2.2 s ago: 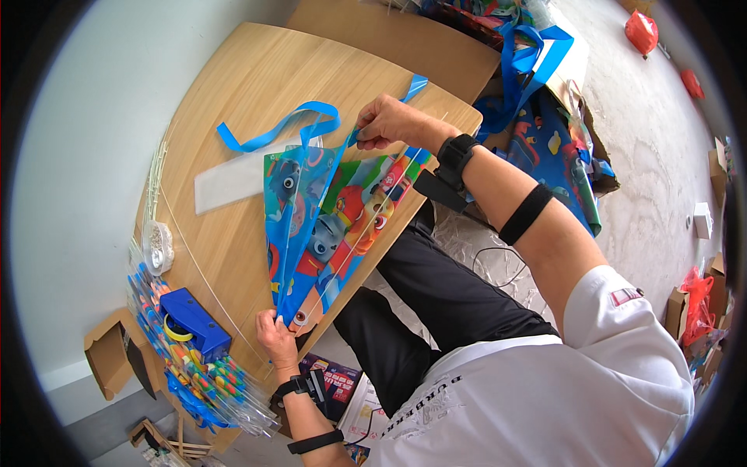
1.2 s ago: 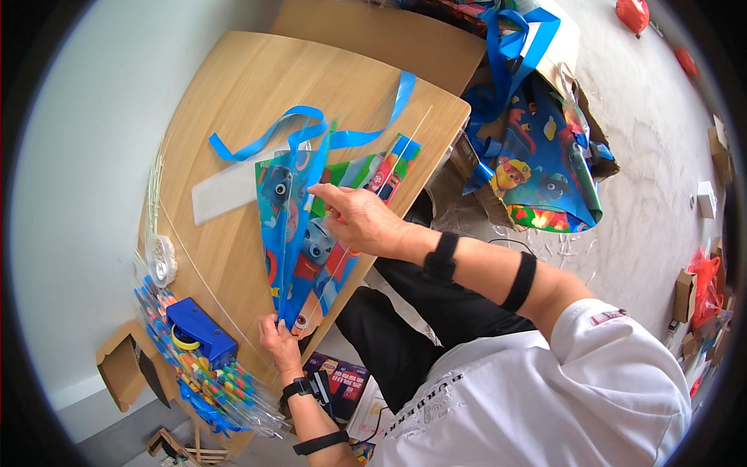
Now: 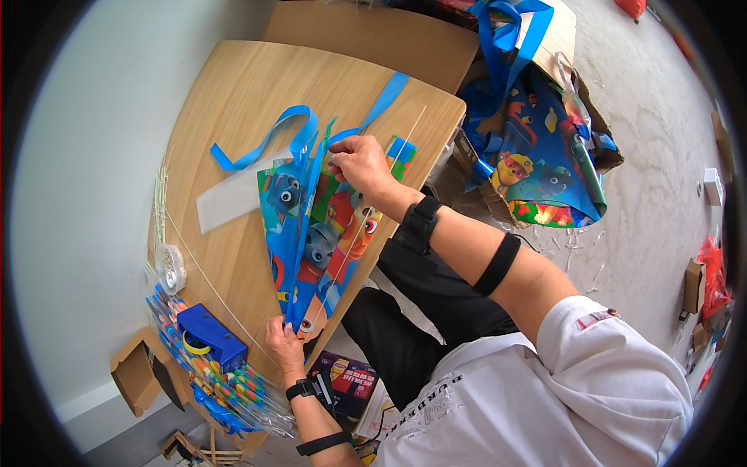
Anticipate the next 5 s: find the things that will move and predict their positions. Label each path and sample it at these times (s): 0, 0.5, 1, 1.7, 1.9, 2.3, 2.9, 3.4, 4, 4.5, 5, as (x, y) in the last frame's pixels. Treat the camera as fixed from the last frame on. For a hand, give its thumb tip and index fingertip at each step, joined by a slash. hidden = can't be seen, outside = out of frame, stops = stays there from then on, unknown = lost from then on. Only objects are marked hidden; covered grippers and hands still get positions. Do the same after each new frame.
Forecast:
right hand: (333, 156)/(329, 152) (336, 138)/(334, 114) (329, 155)/(328, 149) (325, 146)/(322, 148) (320, 150)/(321, 151) (316, 153)/(326, 151) (316, 156)/(317, 149) (342, 111)/(342, 91) (333, 176)/(321, 152) (372, 181)/(360, 165) (373, 225)/(349, 210)

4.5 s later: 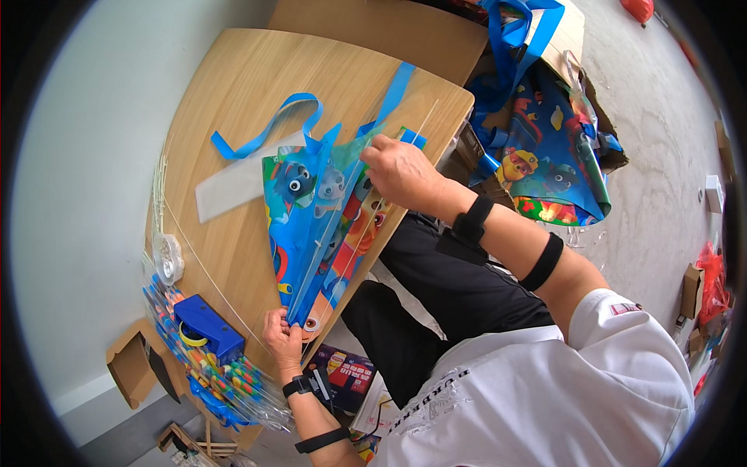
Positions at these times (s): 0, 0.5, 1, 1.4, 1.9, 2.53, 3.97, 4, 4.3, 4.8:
left hand: (293, 325)/(286, 315) (297, 326)/(289, 316) (315, 228)/(309, 227) (334, 238)/(326, 239) (328, 235)/(325, 235) (337, 234)/(326, 228) (337, 230)/(330, 204) (338, 230)/(331, 204) (338, 227)/(329, 203) (330, 218)/(322, 207)
right hand: (377, 171)/(365, 155) (376, 216)/(352, 201) (373, 220)/(352, 201) (376, 218)/(361, 202) (380, 222)/(364, 204) (381, 223)/(364, 202) (362, 194)/(359, 162) (363, 195)/(359, 163) (378, 191)/(372, 184) (374, 201)/(359, 191)

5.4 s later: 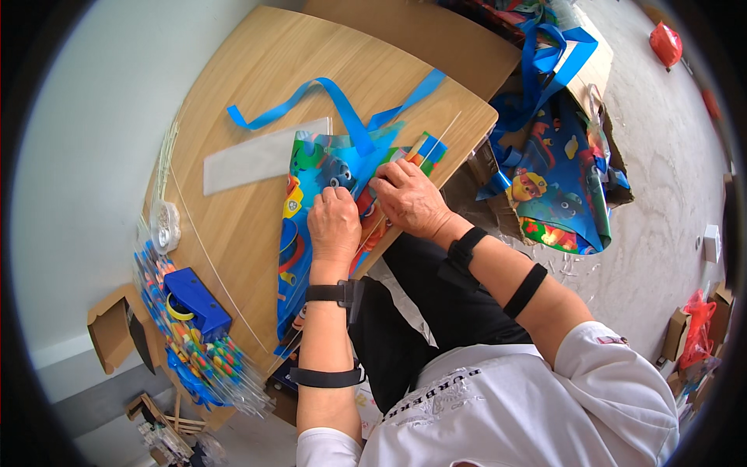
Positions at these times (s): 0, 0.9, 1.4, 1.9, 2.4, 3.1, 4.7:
colorful cartoon kite with blue ribbon tails: (335, 207) (338, 208) (339, 203) (341, 201) (357, 199) (334, 216) (342, 205)
left hand: (344, 200)/(343, 202) (315, 200)/(316, 183) (367, 219)/(351, 194) (365, 204)/(344, 179) (379, 100)/(338, 94) (261, 318)/(260, 305) (342, 206)/(336, 216)
right hand: (382, 200)/(379, 187) (384, 195)/(372, 174) (394, 190)/(392, 180) (388, 204)/(377, 180) (387, 212)/(384, 193) (383, 201)/(371, 174) (378, 200)/(380, 146)

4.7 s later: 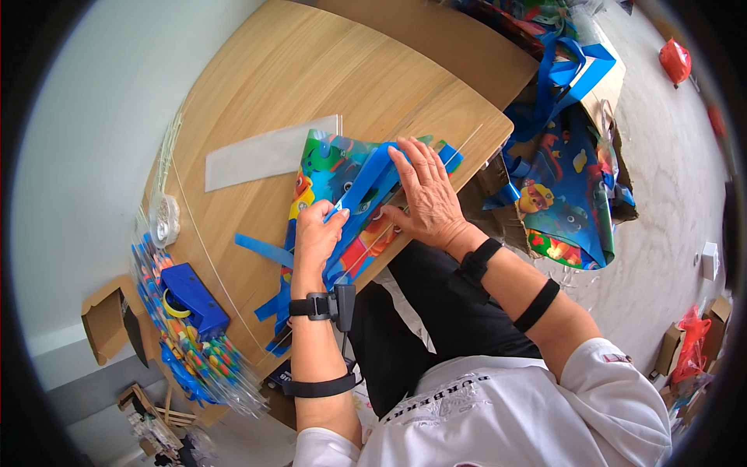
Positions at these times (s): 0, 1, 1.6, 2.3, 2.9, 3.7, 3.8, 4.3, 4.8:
colorful cartoon kite with blue ribbon tails: (348, 210) (342, 225) (333, 222) stops
left hand: (347, 211)/(340, 221) (308, 273)/(300, 281) (293, 259)/(294, 270) (282, 272)/(285, 286) (295, 270)/(297, 274) (291, 269)/(292, 277) (293, 269)/(293, 277) (298, 272)/(294, 274) (290, 255)/(294, 272)
right hand: (386, 207)/(391, 152) (350, 258)/(334, 224) (330, 293)/(312, 265) (325, 294)/(307, 271) (325, 294)/(309, 263) (330, 298)/(313, 265) stops

